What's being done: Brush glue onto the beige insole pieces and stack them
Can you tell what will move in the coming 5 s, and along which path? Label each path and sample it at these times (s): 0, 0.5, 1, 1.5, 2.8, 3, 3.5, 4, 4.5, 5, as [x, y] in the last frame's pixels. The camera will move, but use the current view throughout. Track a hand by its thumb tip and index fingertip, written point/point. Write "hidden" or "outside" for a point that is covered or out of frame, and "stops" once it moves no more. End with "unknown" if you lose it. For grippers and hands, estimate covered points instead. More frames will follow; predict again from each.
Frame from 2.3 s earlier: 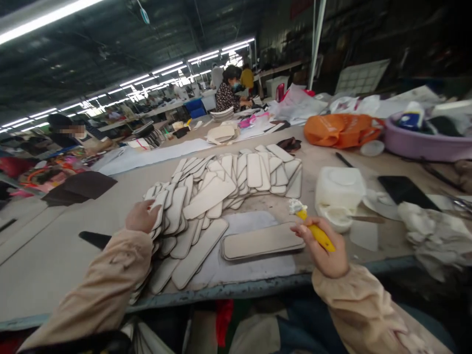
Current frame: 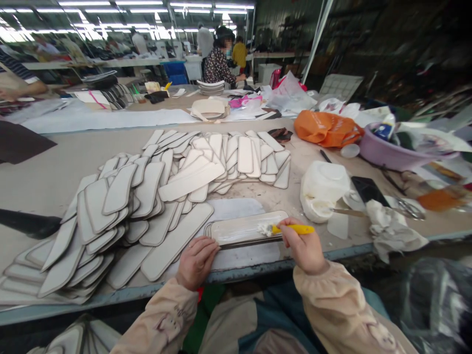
yellow glue brush: [288, 229] [295, 229] [260, 229] [285, 226] [340, 220] [340, 219] [326, 209] [304, 212] [297, 213] [297, 213]
thin cream insole strip: [192, 181] [192, 181] [192, 181] [192, 181] [194, 176] [195, 174] [262, 226] [256, 226] stops
left hand: [217, 248]/[221, 245] [216, 248]/[220, 245] [216, 249]/[220, 245] [216, 249]/[220, 246] [186, 194]/[186, 196] [181, 188]/[182, 191] [227, 224]/[230, 229] [222, 224]/[221, 212] [213, 217]/[214, 215] [215, 248]/[220, 241]
right hand: [281, 224]/[279, 231] [289, 226]/[284, 228] [256, 226]/[252, 229] [283, 222]/[280, 226] [335, 215]/[327, 214] [334, 215]/[328, 212] [309, 219]/[317, 212] [290, 217]/[297, 212] [285, 218]/[290, 210] [285, 218]/[290, 211]

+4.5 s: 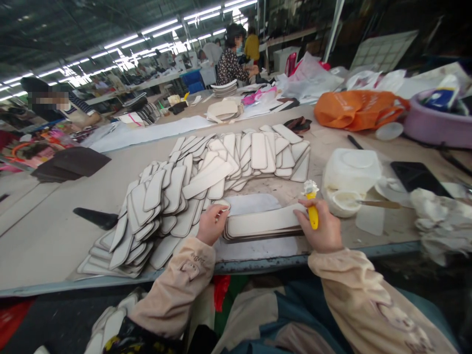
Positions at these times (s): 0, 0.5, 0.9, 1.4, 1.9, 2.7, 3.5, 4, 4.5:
yellow glue brush: [312, 206] [313, 206] [310, 206] [308, 207] [265, 222] [310, 214] [314, 212] [316, 209] [327, 209]
thin cream insole strip: [265, 220] [266, 220] [265, 220] [265, 221] [272, 220] [267, 223] [273, 221] stops
left hand: [228, 212]/[229, 210] [231, 239]/[235, 233] [231, 240]/[237, 234] [230, 241]/[238, 234] [231, 239]/[239, 235] [222, 236]/[225, 224] [267, 235]/[256, 210] [261, 231]/[257, 210] [259, 229]/[254, 204]
right hand: [299, 211]/[304, 203] [300, 211]/[305, 205] [300, 212]/[303, 205] [300, 213]/[301, 207] [258, 235]/[260, 230] [298, 221]/[302, 214] [303, 218]/[306, 213] [306, 217]/[307, 209] [310, 214]/[322, 212]

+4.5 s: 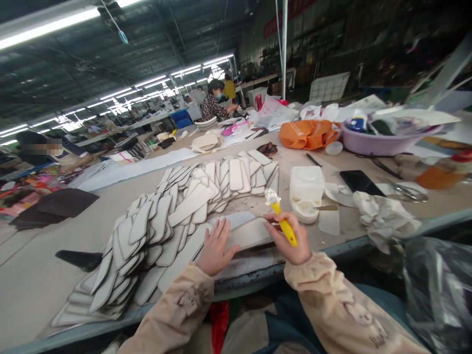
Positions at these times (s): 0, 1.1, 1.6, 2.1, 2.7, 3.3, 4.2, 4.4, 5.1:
yellow glue brush: [281, 217] [277, 213] [274, 216] [271, 220] [239, 234] [270, 226] [222, 249] [230, 239] [237, 242]
beige dark-edged insole piece: [243, 237] [250, 264] [205, 235] [152, 203] [156, 200] stops
left hand: [237, 244]/[231, 222] [238, 301]/[248, 290] [191, 233]/[192, 232] [157, 198]/[158, 199] [211, 259]/[216, 253] stops

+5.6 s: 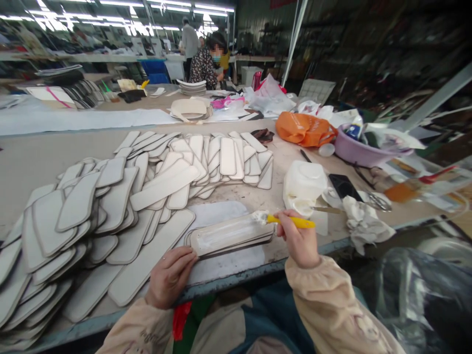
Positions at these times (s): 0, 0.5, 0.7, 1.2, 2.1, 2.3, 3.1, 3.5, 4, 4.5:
yellow glue brush: [283, 220] [266, 232] [228, 243] [295, 225] [304, 222] [306, 223] [306, 215] [299, 217] [281, 210] [275, 211]
thin cream insole strip: [165, 187] [165, 187] [165, 187] [165, 187] [177, 180] [178, 178] [193, 203] [243, 243] [237, 230] [233, 232]
left hand: [192, 260]/[196, 256] [192, 260]/[196, 256] [192, 260]/[197, 257] [189, 263]/[195, 256] [166, 199]/[168, 197] [166, 197]/[167, 198] [168, 200]/[174, 202] [212, 244]/[214, 237] [202, 233]/[196, 228] [198, 234]/[193, 226]
right hand: [280, 215]/[274, 219] [266, 224]/[259, 230] [226, 240]/[222, 244] [286, 219]/[281, 223] [301, 218]/[290, 220] [303, 219]/[293, 220] [295, 223]/[296, 213] [282, 223]/[291, 219] [269, 217]/[275, 210] [265, 219]/[267, 211]

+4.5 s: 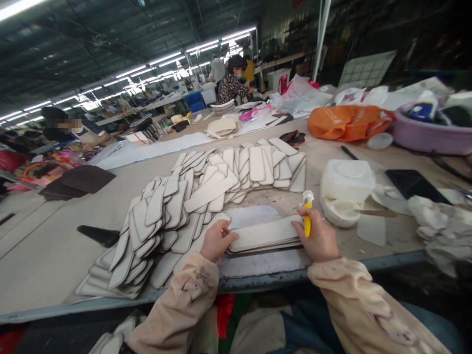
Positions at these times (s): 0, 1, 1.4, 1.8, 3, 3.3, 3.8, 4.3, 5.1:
yellow glue brush: [308, 213] [303, 214] [269, 231] [288, 231] [309, 215] [264, 238] [312, 219] [308, 219] [322, 222]
left hand: [234, 233]/[230, 226] [232, 254]/[237, 249] [231, 254]/[237, 248] [232, 253]/[239, 249] [231, 255]/[237, 248] [232, 254]/[238, 248] [230, 251]/[234, 248] [239, 236]/[237, 229] [227, 197]/[225, 195]
right hand: [297, 221]/[299, 214] [293, 222]/[295, 214] [265, 244]/[264, 240] [278, 245]/[281, 237] [298, 220]/[300, 216] [260, 249]/[262, 243] [298, 225]/[300, 219] [300, 226]/[301, 220] [310, 232]/[314, 226]

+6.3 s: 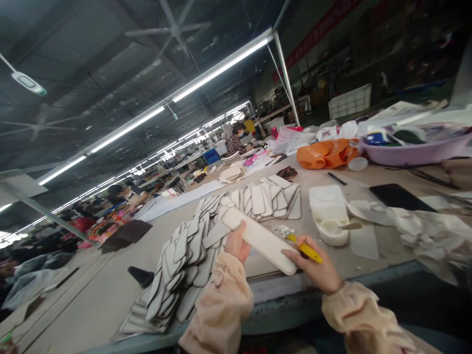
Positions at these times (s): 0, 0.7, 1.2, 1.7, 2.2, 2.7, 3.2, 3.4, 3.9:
yellow glue brush: [301, 246] [283, 255] [288, 248] [291, 248] [291, 247] [255, 257] [289, 246] [296, 251] [245, 279]
beige dark-edged insole piece: [260, 241] [229, 239] [199, 223] stops
thin cream insole strip: [221, 228] [221, 228] [221, 228] [222, 225] [242, 233] stops
left hand: [247, 220]/[247, 220] [227, 237]/[224, 234] [210, 224]/[206, 219] [220, 236]/[217, 238] [237, 260]/[239, 253] [240, 280]/[244, 275] stops
right hand: [288, 252]/[298, 248] [274, 262]/[280, 258] [279, 254]/[284, 249] [284, 254]/[287, 250] [286, 250]/[285, 247] [252, 250]/[252, 257] [284, 242]/[287, 247] [288, 250]/[292, 249] [243, 278]/[244, 281]

